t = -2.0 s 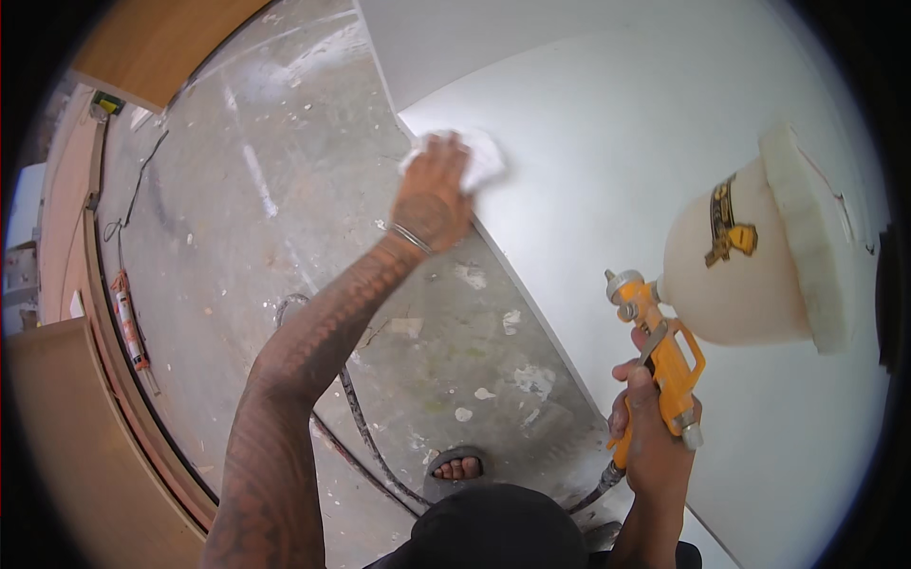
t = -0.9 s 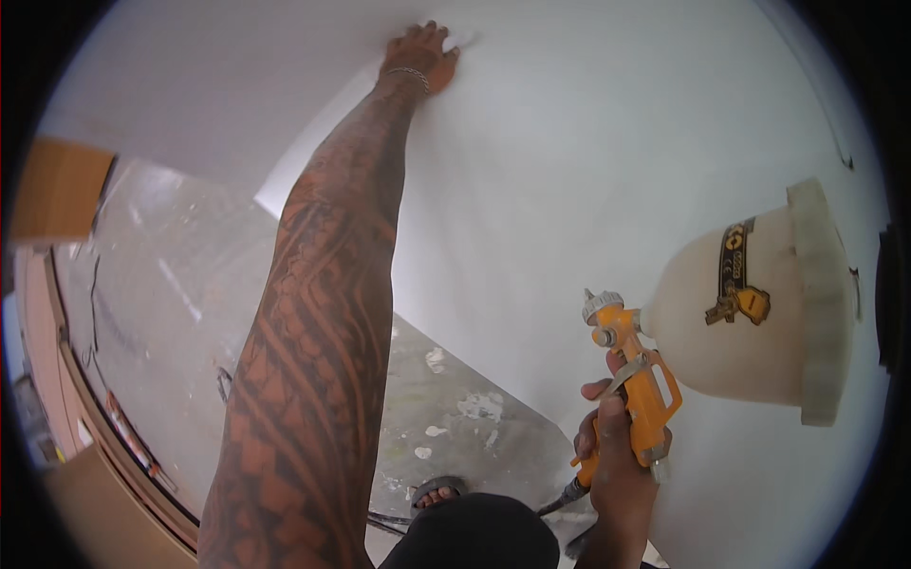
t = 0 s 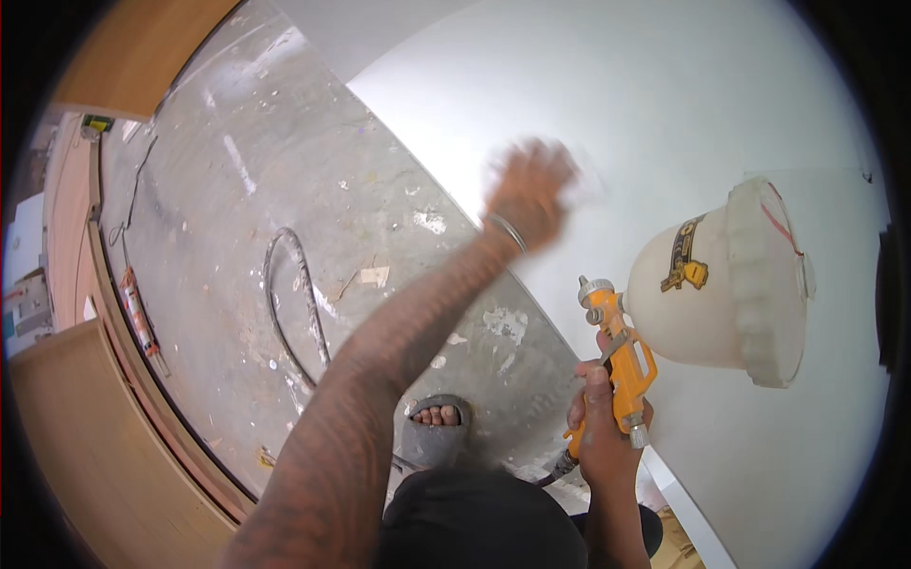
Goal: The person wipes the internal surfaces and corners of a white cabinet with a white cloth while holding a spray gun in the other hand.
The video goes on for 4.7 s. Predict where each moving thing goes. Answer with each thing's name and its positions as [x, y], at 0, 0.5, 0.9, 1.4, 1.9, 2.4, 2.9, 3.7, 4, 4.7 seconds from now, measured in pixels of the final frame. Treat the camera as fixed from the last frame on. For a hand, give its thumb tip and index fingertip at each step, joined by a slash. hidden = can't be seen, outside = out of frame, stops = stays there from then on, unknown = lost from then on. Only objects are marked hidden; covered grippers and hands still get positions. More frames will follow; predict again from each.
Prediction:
white cloth: [562, 168] [438, 141] [457, 122] [447, 104] [411, 91] [451, 77] [373, 94] [449, 53] [373, 91] [441, 109]
yellow spray gun with white cup and hose: [623, 334] [578, 374] [601, 359] [593, 359] [516, 374] [519, 278] [517, 206] [533, 165] [535, 186] [598, 194]
left hand: [561, 197]/[572, 162] [467, 164]/[456, 126] [473, 140]/[450, 107] [455, 127]/[443, 92] [425, 106]/[410, 76] [442, 96]/[447, 60] [374, 127]/[372, 104] [443, 73]/[452, 43] [358, 108]/[355, 85] [439, 135]/[453, 103]
right hand: [596, 365]/[598, 341] [545, 414]/[545, 411] [560, 390]/[565, 375] [562, 379]/[562, 379] [491, 399]/[495, 405] [486, 297]/[498, 292] [495, 238]/[500, 253] [505, 192]/[511, 215] [505, 215]/[512, 224] [566, 210]/[562, 234]

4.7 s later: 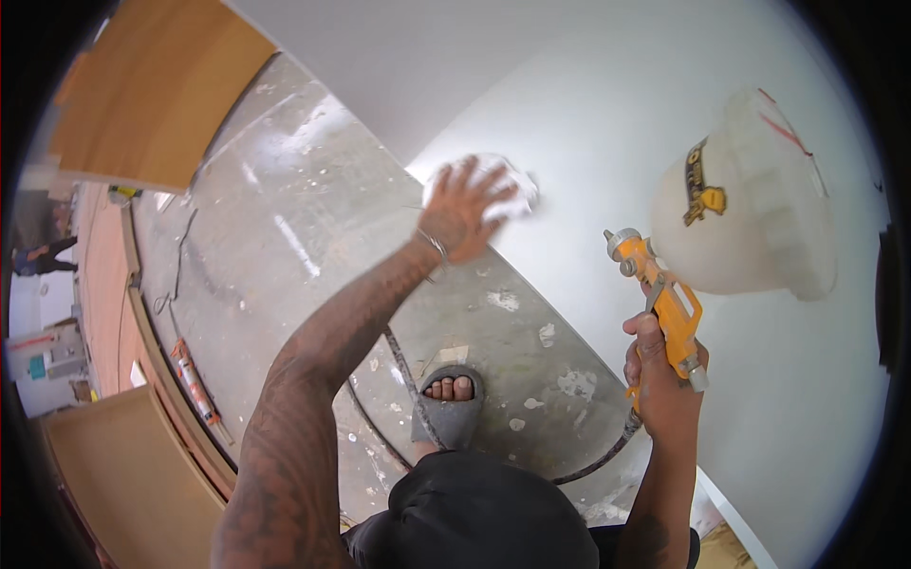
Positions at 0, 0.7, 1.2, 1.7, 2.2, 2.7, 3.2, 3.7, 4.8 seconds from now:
white cloth: [498, 188] [626, 163] [607, 117] [606, 159] [576, 76] [661, 92] [748, 190] [646, 329] [555, 175]
yellow spray gun with white cup and hose: [663, 289] [678, 332] [652, 408] [680, 393] [706, 272] [683, 366] [726, 380] [731, 402] [773, 197]
left hand: [500, 214]/[509, 181] [632, 192]/[647, 165] [612, 124]/[606, 103] [598, 174]/[615, 153] [577, 89]/[576, 67] [693, 106]/[673, 79] [758, 220]/[763, 206] [638, 377]/[664, 365] [553, 202]/[567, 173]
right hand: [641, 310]/[634, 322] [659, 341]/[656, 347] [636, 417]/[637, 419] [660, 399]/[657, 398] [692, 276]/[676, 290] [667, 379]/[662, 375] [712, 384]/[707, 382] [710, 408]/[699, 421] [763, 201]/[762, 225]

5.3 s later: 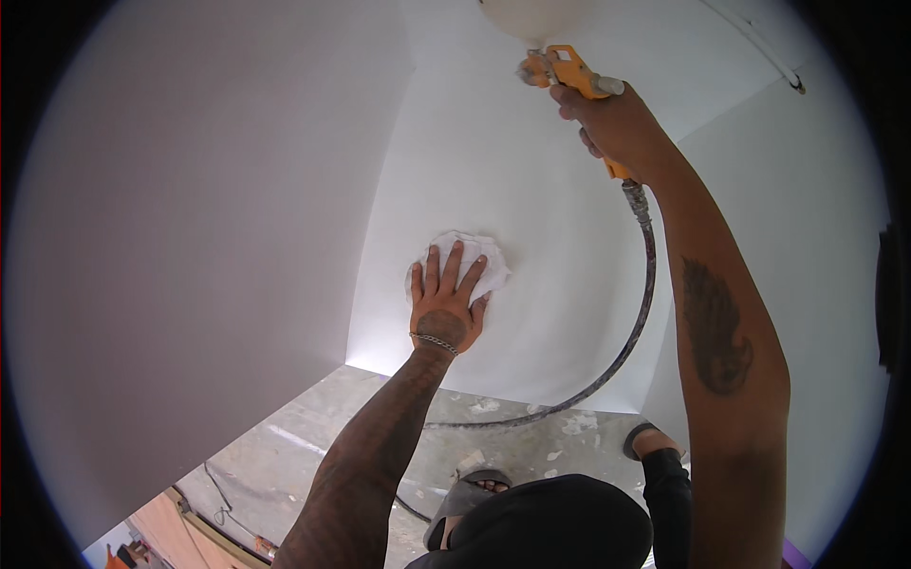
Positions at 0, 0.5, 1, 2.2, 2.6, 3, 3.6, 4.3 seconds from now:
white cloth: [467, 263] [465, 263] [463, 263] [584, 401] [398, 246] [436, 270] [492, 305] [526, 374]
yellow spray gun with white cup and hose: [561, 65] [523, 134] [591, 130] [694, 390] [595, 279] [603, 307] [635, 349] [601, 372]
right hand: [558, 95]/[577, 115] [520, 160]/[526, 171] [589, 157]/[603, 180] [686, 419]/[687, 420] [598, 325]/[600, 323] [592, 348]/[599, 350] [627, 381]/[628, 389] [595, 408]/[593, 386]

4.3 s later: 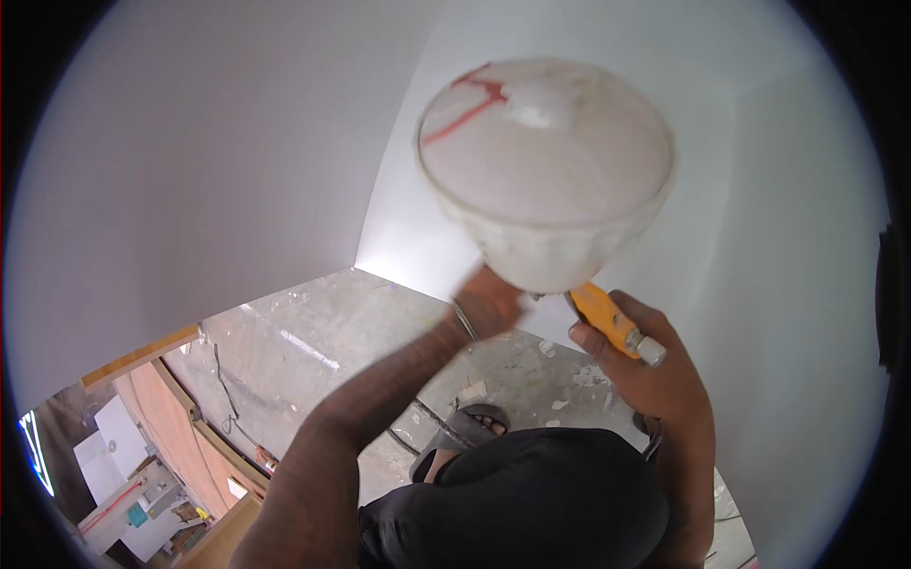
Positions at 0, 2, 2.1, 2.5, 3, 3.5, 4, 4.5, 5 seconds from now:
white cloth: [530, 302] [692, 266] [745, 305] [732, 402] [406, 210] [475, 259] [414, 238] [512, 267] [578, 304]
yellow spray gun with white cup and hose: [587, 296] [715, 463] [723, 493] [729, 542] [694, 432] [586, 343] [533, 347] [576, 347] [620, 364]
left hand: [529, 300]/[536, 255] [681, 310]/[693, 283] [752, 362]/[766, 310] [696, 422]/[733, 398] [429, 234]/[423, 198] [465, 296]/[477, 257] [445, 277]/[448, 238] [526, 316]/[537, 275] [578, 345]/[593, 310]
right hand: [571, 329]/[580, 312] [684, 478]/[690, 470] [701, 519]/[704, 511] [705, 516]/[710, 509] [684, 445]/[692, 433] [573, 361]/[581, 361] [543, 378]/[553, 361] [579, 378]/[601, 372] [603, 392]/[610, 394]

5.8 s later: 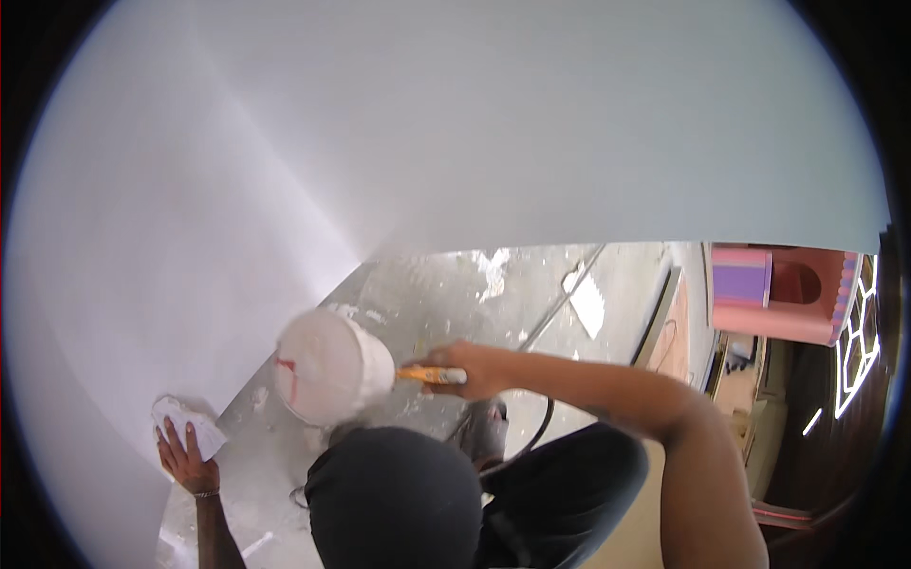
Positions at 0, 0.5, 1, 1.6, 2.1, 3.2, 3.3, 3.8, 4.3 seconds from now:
white cloth: [185, 427] [180, 410] [180, 411] [175, 411] [202, 383] [448, 267] [464, 217] [424, 299] [335, 404]
yellow spray gun with white cup and hose: [399, 374] [512, 273] [571, 228] [620, 211] [608, 215] [543, 285] [585, 269] [626, 158] outside
left hand: [190, 436]/[185, 418] [182, 433]/[175, 406] [182, 434]/[176, 405] [181, 430]/[174, 403] [208, 400]/[204, 370] [424, 280]/[442, 256] [444, 232]/[459, 206] [417, 308]/[408, 285] [333, 412]/[317, 408]
right hand: [430, 390]/[405, 363] [514, 297]/[514, 284] [564, 243]/[567, 242] [609, 212]/[600, 219] [599, 216]/[592, 219] [545, 302]/[534, 312] [581, 284]/[569, 292] [629, 178]/[624, 171] outside

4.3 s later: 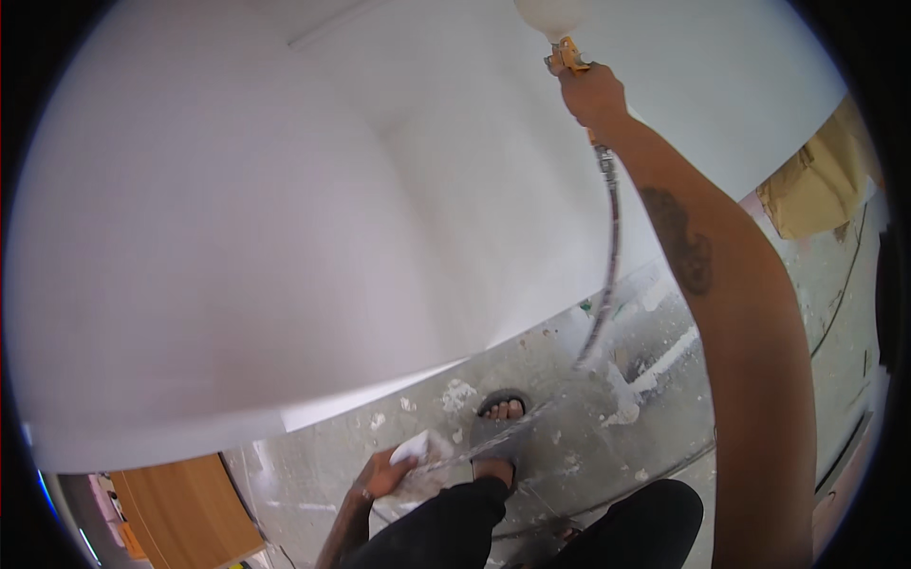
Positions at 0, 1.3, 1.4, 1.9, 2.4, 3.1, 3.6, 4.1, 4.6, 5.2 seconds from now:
white cloth: [421, 452] [434, 456] [433, 456] [440, 457] [439, 448] [545, 349] [613, 282] [566, 262] [572, 279] [700, 194]
yellow spray gun with white cup and hose: [567, 51] [577, 62] [561, 67] [561, 96] [569, 146] [579, 170] [661, 148] [714, 211] [769, 379] [759, 408]
left hand: [412, 456]/[410, 448] [427, 452]/[430, 450] [425, 454]/[428, 450] [431, 458]/[433, 449] [432, 451]/[433, 440] [528, 358]/[524, 339] [636, 307]/[644, 280] [559, 279]/[566, 247] [567, 299]/[583, 282] [682, 225]/[687, 213]
right hand: [554, 62]/[570, 76] [581, 73]/[585, 75] [565, 84]/[569, 86] [577, 121]/[579, 118] [578, 156]/[586, 168] [589, 182]/[598, 189] [689, 178]/[702, 191] [719, 237]/[730, 248] [763, 401]/[760, 399] [747, 433]/[751, 425]

